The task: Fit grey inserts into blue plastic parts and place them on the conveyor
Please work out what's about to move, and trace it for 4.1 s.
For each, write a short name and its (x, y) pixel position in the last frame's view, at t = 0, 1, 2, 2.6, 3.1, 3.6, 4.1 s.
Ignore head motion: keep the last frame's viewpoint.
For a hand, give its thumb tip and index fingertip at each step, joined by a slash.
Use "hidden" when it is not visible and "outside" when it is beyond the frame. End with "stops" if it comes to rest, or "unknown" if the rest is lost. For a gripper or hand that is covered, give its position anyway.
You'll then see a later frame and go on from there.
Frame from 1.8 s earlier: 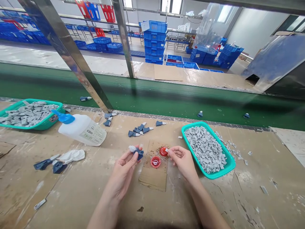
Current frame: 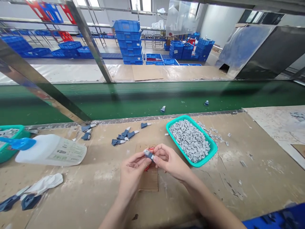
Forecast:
blue plastic part with white tip: (149, 155) (152, 107) (107, 113) stops
blue plastic part with white tip: (163, 109) (163, 109) (127, 160) (142, 161) (150, 153) (146, 153) (145, 157)
small grey insert: hidden hidden (153, 150) (151, 161) (154, 155) (152, 153) (151, 157)
left hand: (151, 159)/(150, 151) (153, 109)/(150, 106) (134, 162)/(129, 157) (150, 165)/(145, 159) (153, 159)/(151, 153) (152, 158)/(148, 151) (150, 159)/(150, 152)
right hand: (151, 158)/(154, 156) (179, 129)/(178, 131) (153, 150)/(155, 153) (149, 161)/(153, 162) (155, 156)/(160, 145) (156, 154)/(160, 146) (181, 151)/(174, 140)

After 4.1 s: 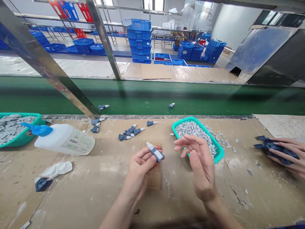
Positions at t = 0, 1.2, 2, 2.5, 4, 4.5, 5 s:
blue plastic part with white tip: (156, 152) (143, 137) (127, 104) (127, 104) (127, 104) (127, 104) hidden
blue plastic part with white tip: (172, 105) (172, 105) (156, 102) (149, 101) (135, 157) (139, 158) (137, 126)
small grey insert: (158, 154) (143, 140) hidden hidden hidden hidden hidden
small grey insert: hidden hidden (197, 136) (185, 153) (153, 158) (152, 161) (136, 130)
left hand: (157, 155)/(157, 148) (144, 140)/(143, 132) (156, 104)/(154, 101) (149, 106)/(148, 103) (148, 163)/(142, 155) (152, 165)/(150, 153) (138, 130)/(139, 125)
right hand: (191, 150)/(184, 138) (192, 142)/(191, 139) (200, 131)/(199, 136) (184, 151)/(185, 155) (156, 159)/(157, 159) (152, 162)/(159, 159) (186, 135)/(185, 134)

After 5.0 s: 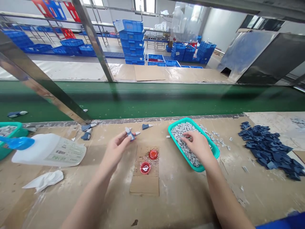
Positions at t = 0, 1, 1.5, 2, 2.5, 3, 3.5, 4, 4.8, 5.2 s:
blue plastic part with white tip: (130, 134) (118, 114) (118, 114) (118, 114) (118, 114) (118, 114) (118, 114) hidden hidden hidden
blue plastic part with white tip: (146, 126) (145, 127) (122, 156) (123, 166) (141, 165) (145, 169) (146, 158) (142, 159) (138, 160) (106, 135)
small grey insert: hidden (178, 141) (159, 151) (154, 155) (150, 164) (150, 170) (151, 161) (146, 161) (142, 161) hidden
left hand: (132, 136)/(134, 131) (145, 129)/(148, 126) (124, 160)/(122, 153) (126, 169)/(122, 160) (145, 169)/(139, 161) (150, 173)/(147, 161) (148, 160)/(151, 152) (144, 161)/(144, 151) (141, 160)/(140, 154) (112, 137)/(101, 130)
right hand: (182, 137)/(181, 136) (180, 140)/(176, 139) (160, 151)/(161, 152) (154, 155)/(157, 157) (153, 164)/(154, 165) (150, 170)/(158, 164) (153, 162)/(161, 160) (189, 146)/(185, 147) (202, 151)/(201, 150) (205, 151)/(206, 152)

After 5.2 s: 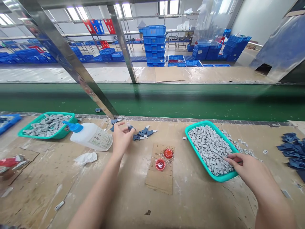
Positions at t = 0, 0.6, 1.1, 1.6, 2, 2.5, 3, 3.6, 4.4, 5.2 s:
blue plastic part with white tip: (130, 128) (123, 123) stops
blue plastic part with white tip: hidden hidden (142, 131) (140, 145) (155, 145) (157, 147) (149, 150) (127, 157) (123, 162) (155, 137)
small grey insert: hidden hidden hidden hidden hidden hidden (201, 144) (169, 151) (164, 160) (152, 141)
left hand: (134, 130)/(126, 123) (150, 129)/(149, 129) (146, 132)/(147, 130) (143, 143)/(145, 139) (147, 147)/(149, 141) (148, 151)/(149, 144) (147, 152)/(149, 146) (145, 159)/(143, 154) (160, 163)/(156, 157) (153, 140)/(154, 134)
right hand: (226, 158)/(228, 159) (227, 151)/(227, 152) (215, 147)/(215, 150) (215, 142)/(215, 144) (214, 140)/(210, 140) (208, 144)/(208, 146) (203, 145)/(198, 143) (170, 152)/(172, 154) (167, 161)/(168, 163) (203, 142)/(204, 139)

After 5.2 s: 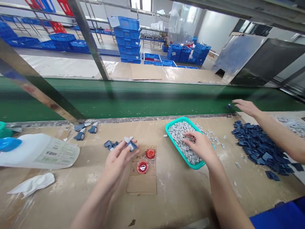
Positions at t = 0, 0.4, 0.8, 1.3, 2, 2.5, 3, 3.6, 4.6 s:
blue plastic part with white tip: (131, 144) (129, 121) (128, 110) (29, 113) stops
blue plastic part with white tip: (125, 143) (125, 143) (125, 143) (127, 142) (140, 160) (143, 164) (131, 136) (115, 129) (114, 130)
blue plastic part with white tip: hidden hidden hidden hidden (107, 146) (107, 146) (107, 146) hidden (126, 158)
small grey insert: hidden hidden (175, 137) (151, 154) (151, 158) (148, 165) (131, 137) hidden hidden
right hand: (182, 139)/(182, 136) (182, 137)/(181, 139) (177, 139)/(175, 138) (152, 154)/(153, 156) (154, 158)/(154, 160) (149, 166)/(154, 166) (177, 140)/(175, 139) (178, 135)/(177, 137) (151, 155)/(153, 157)

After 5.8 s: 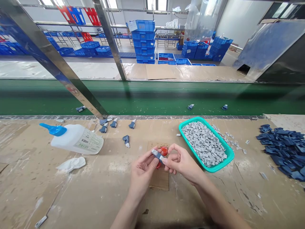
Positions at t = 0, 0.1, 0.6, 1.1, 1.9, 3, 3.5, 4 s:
blue plastic part with white tip: (159, 155) (158, 153) (142, 121) hidden hidden (139, 123) (139, 123) hidden
blue plastic part with white tip: hidden hidden hidden hidden (151, 120) (159, 153) (166, 154) (145, 122)
small grey insert: hidden hidden hidden hidden (166, 149) (165, 154) (169, 158) hidden
left hand: (159, 159)/(157, 148) (161, 158)/(159, 146) (139, 132)/(145, 118) (151, 117)/(152, 106) (153, 122)/(153, 115) (161, 158)/(155, 152) (169, 163)/(166, 152) (145, 129)/(147, 119)
right hand: (162, 160)/(168, 156) (161, 159)/(169, 155) (190, 134)/(186, 134) (192, 132)/(189, 135) (168, 148)/(168, 150) (169, 153)/(181, 150) (169, 157)/(177, 153) (194, 137)/(190, 136)

